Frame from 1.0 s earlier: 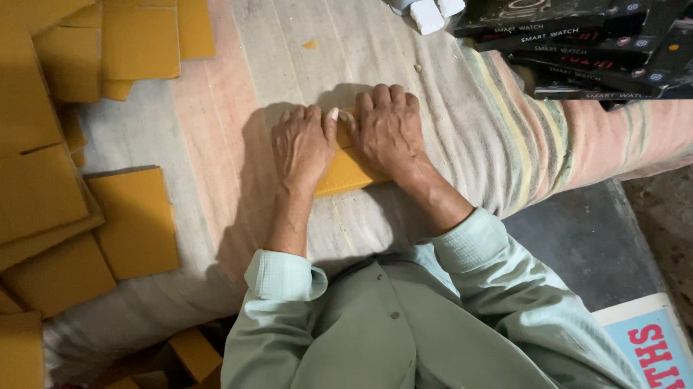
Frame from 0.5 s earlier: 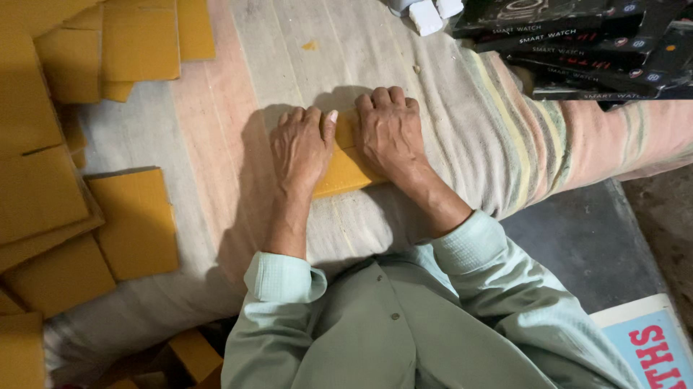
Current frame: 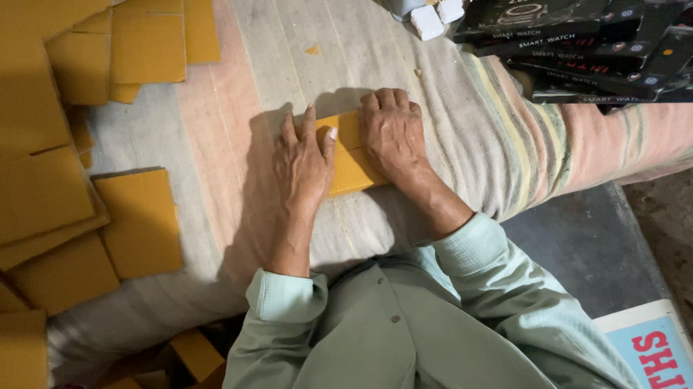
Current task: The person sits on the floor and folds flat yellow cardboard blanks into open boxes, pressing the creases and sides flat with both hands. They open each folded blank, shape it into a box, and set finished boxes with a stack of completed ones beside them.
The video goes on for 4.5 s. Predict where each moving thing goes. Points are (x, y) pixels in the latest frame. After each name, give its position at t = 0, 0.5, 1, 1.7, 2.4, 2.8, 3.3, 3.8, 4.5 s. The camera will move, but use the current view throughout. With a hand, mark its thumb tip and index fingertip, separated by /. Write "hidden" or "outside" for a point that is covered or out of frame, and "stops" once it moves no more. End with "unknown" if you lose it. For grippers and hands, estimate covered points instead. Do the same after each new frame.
left hand: (332, 130)/(308, 105) (326, 134)/(311, 107) (328, 135)/(310, 105) (346, 156)/(309, 111) (324, 148)/(310, 113) (325, 151)/(309, 120) (340, 142)/(321, 109) (325, 137)/(304, 108) (321, 125)/(302, 120)
right hand: (354, 110)/(363, 93) (355, 125)/(359, 92) (357, 129)/(365, 90) (354, 149)/(370, 101) (364, 143)/(373, 100) (353, 147)/(359, 104) (347, 137)/(355, 95) (344, 132)/(354, 88) (326, 131)/(334, 95)

